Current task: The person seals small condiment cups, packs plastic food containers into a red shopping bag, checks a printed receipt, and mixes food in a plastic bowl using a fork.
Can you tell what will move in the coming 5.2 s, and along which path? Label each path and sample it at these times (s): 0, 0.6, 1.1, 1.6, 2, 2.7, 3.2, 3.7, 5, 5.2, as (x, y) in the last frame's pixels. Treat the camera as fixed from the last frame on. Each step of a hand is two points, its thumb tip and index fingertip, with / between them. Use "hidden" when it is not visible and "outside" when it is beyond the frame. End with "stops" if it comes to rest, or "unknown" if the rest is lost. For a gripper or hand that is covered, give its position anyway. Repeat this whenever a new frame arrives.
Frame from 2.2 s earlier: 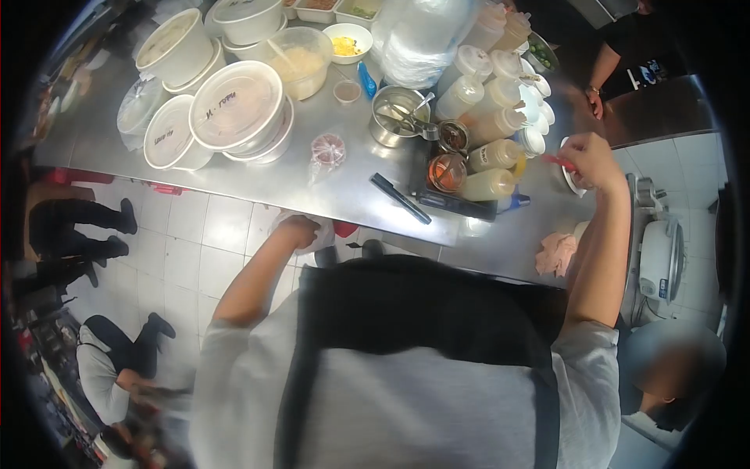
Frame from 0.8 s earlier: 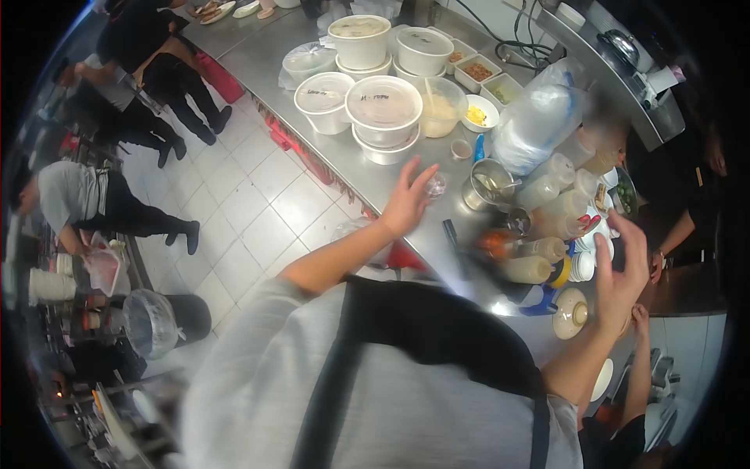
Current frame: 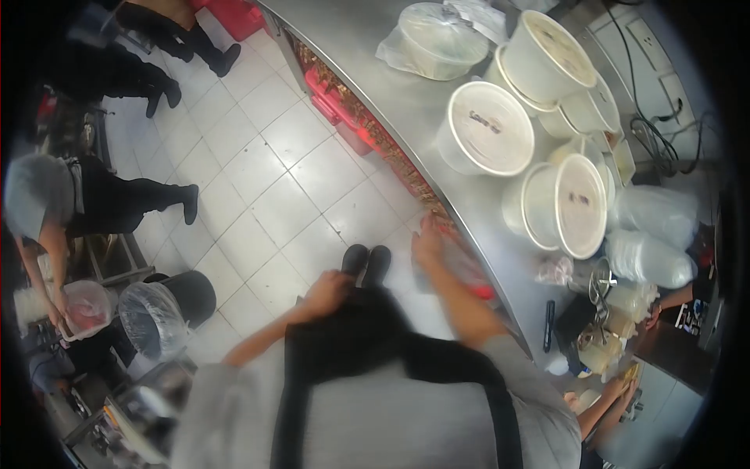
red shopping bag: hidden hidden hidden (371, 108) (371, 108) hidden hidden (363, 124) (128, 174) hidden
left hand: (344, 293)/(351, 280) (323, 317)/(325, 301) (358, 218)/(367, 192) (407, 160)/(422, 152) (409, 140)/(423, 133) (409, 140)/(422, 132) (409, 135)/(421, 129) (368, 185)/(378, 180) (262, 210)/(304, 186) (299, 213)/(332, 181)
right hand: (414, 233)/(432, 210) (415, 213)/(426, 209) (397, 225)/(422, 191) (405, 230)/(434, 203) (406, 233)/(429, 201) (402, 233)/(426, 200) (402, 228)/(424, 199) (402, 223)/(415, 220) (412, 226)/(412, 204) (407, 248)/(409, 219)

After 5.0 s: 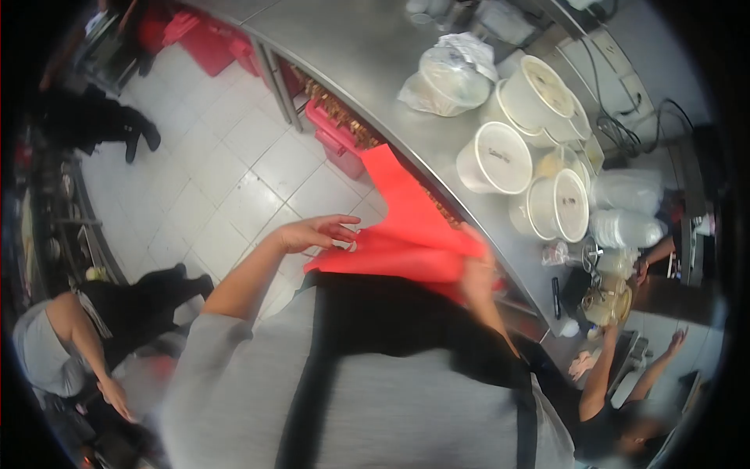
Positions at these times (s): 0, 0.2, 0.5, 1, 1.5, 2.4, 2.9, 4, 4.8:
red shopping bag: (410, 240) (499, 305) (618, 372) hidden hidden hidden outside (568, 231) hidden
left hand: (334, 247)/(358, 221) (368, 245)/(390, 215) (429, 198)/(422, 201) (445, 244)/(473, 212) (460, 248)/(462, 244) (457, 222)/(456, 224) (387, 140)/(391, 148) (368, 156)/(387, 132) (423, 140)/(454, 72)
right hand: (467, 242)/(461, 226) (475, 258)/(470, 238) (506, 251)/(533, 236) (479, 220)/(481, 214) (484, 226)/(485, 226) (477, 229)/(480, 225) (458, 267)/(461, 269) (476, 127)/(479, 111) (453, 129)/(469, 108)

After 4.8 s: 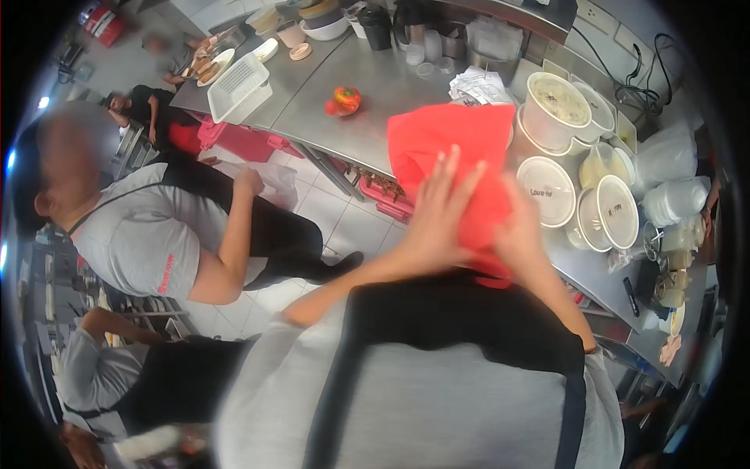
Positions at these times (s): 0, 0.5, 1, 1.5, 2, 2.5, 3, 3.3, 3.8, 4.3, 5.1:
red shopping bag: (457, 170) (452, 198) (480, 197) (523, 286) (455, 227) (367, 155) (385, 103) (367, 99) (370, 100) (391, 153) (412, 138)
food tub wrapped in a clear plastic bag: (474, 131) (474, 131) (474, 131) (474, 131) (474, 131) (477, 143) (466, 138) (461, 132) (424, 144) (347, 121) (414, 107)
left hand: (465, 225)/(470, 160) (401, 193)/(401, 175) (401, 185)/(425, 143) (441, 237)/(470, 242) (371, 215)/(374, 169) (325, 209)/(281, 190) (353, 122)/(311, 129) (347, 126)/(311, 134) (339, 130)/(308, 99) (351, 175)/(332, 130) (405, 180)/(414, 176)
right hand: (487, 206)/(495, 181) (512, 204)/(507, 193) (589, 215)/(629, 184) (573, 327)/(582, 305) (552, 210)/(560, 188) (482, 124)/(477, 113) (478, 122)/(465, 112) (478, 122)/(472, 115) (460, 137)/(447, 125) (387, 96)/(381, 89) (440, 98)/(443, 92)

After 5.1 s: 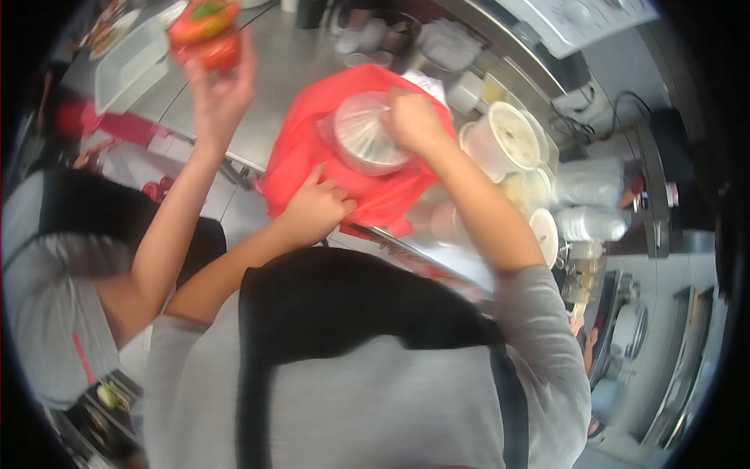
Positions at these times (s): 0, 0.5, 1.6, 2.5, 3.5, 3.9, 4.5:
red shopping bag: (346, 158) (363, 160) (326, 179) (362, 134) (356, 150) (365, 153) (381, 161)
food tub wrapped in a clear plastic bag: (369, 134) (413, 136) stops
white lidded tub of pale yellow food: (504, 141) (505, 141) (402, 129) (336, 151) (356, 148) stops
white lidded tub of pale food with dark bits: (474, 160) (474, 160) (474, 160) (474, 160) (474, 160) (464, 158) (539, 185)
left hand: (334, 210)/(344, 205) (307, 197)/(297, 165) (271, 199)/(278, 149) (281, 140)/(312, 71) (232, 194)/(213, 90) (230, 194)/(214, 103) (247, 203)/(204, 23)
right hand: (388, 115)/(392, 106) (547, 153)/(544, 157) (454, 125)/(441, 117) (367, 136)/(361, 128) (510, 150)/(504, 150) (488, 169)/(482, 169) (583, 185)/(578, 178)

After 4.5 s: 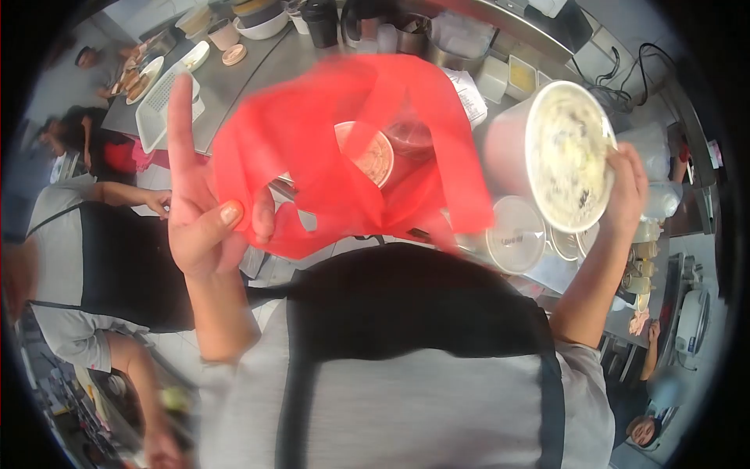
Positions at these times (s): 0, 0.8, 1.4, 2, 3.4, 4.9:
red shopping bag: (349, 158) (362, 130) (373, 143) (369, 126) (429, 90) (388, 91)
white lidded tub of pale food with dark bits: (555, 156) (356, 105) stops
white lidded tub marked 'Love': (513, 234) (513, 234) (542, 252) (461, 86) (421, 90) (421, 90)
white lidded tub marked 'H-Tofu': (587, 223) (587, 223) (587, 223) (587, 223) (587, 223) (676, 102)
left hand: (230, 207)/(189, 86) (180, 114)/(192, 88) (376, 77)/(390, 88) (408, 35)/(415, 38) (297, 149)/(267, 113) (370, 156)/(377, 128)
right hand: (611, 150)/(605, 143) (580, 222)/(576, 223) (572, 273)/(568, 272) (506, 90)/(509, 102) unknown

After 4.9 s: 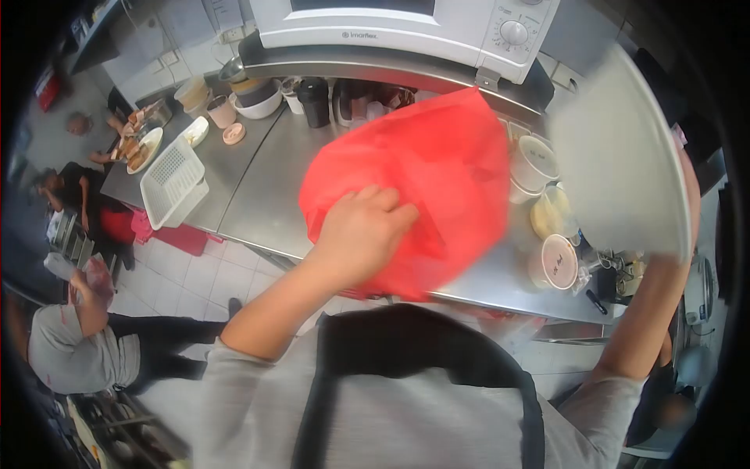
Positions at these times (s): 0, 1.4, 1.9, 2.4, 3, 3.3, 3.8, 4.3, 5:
red shopping bag: (410, 188) (368, 175) (423, 194) (408, 173) (414, 195) (424, 181) (420, 174) (454, 171) (437, 165)
white lidded tub marked 'H-Tofu': (621, 158) (388, 145) stops
white lidded tub marked 'VR Pad': (555, 261) (555, 261) (555, 263) (605, 235) (454, 163) (448, 169) (477, 174) stops
white lidded tub with a short black label: (533, 162) (533, 162) (533, 162) (533, 162) (533, 162) (533, 162) (533, 162) (533, 162) (485, 129)
left hand: (397, 240)/(401, 217) (209, 144)/(231, 105) (384, 225)/(404, 202) (494, 249)/(487, 235) (523, 281)/(523, 253) (440, 270)/(462, 223) (262, 77)/(290, 20) (274, 48)/(316, 5) (313, 59)/outside
right hand: (658, 150)/(651, 133) (402, 134)/(409, 134) (570, 276)/(567, 281) (639, 222)/(633, 225) (483, 133)/(483, 140) (480, 147)/(477, 148) (583, 106)/(577, 96) (614, 122)/(605, 99) (572, 159)/(571, 161)

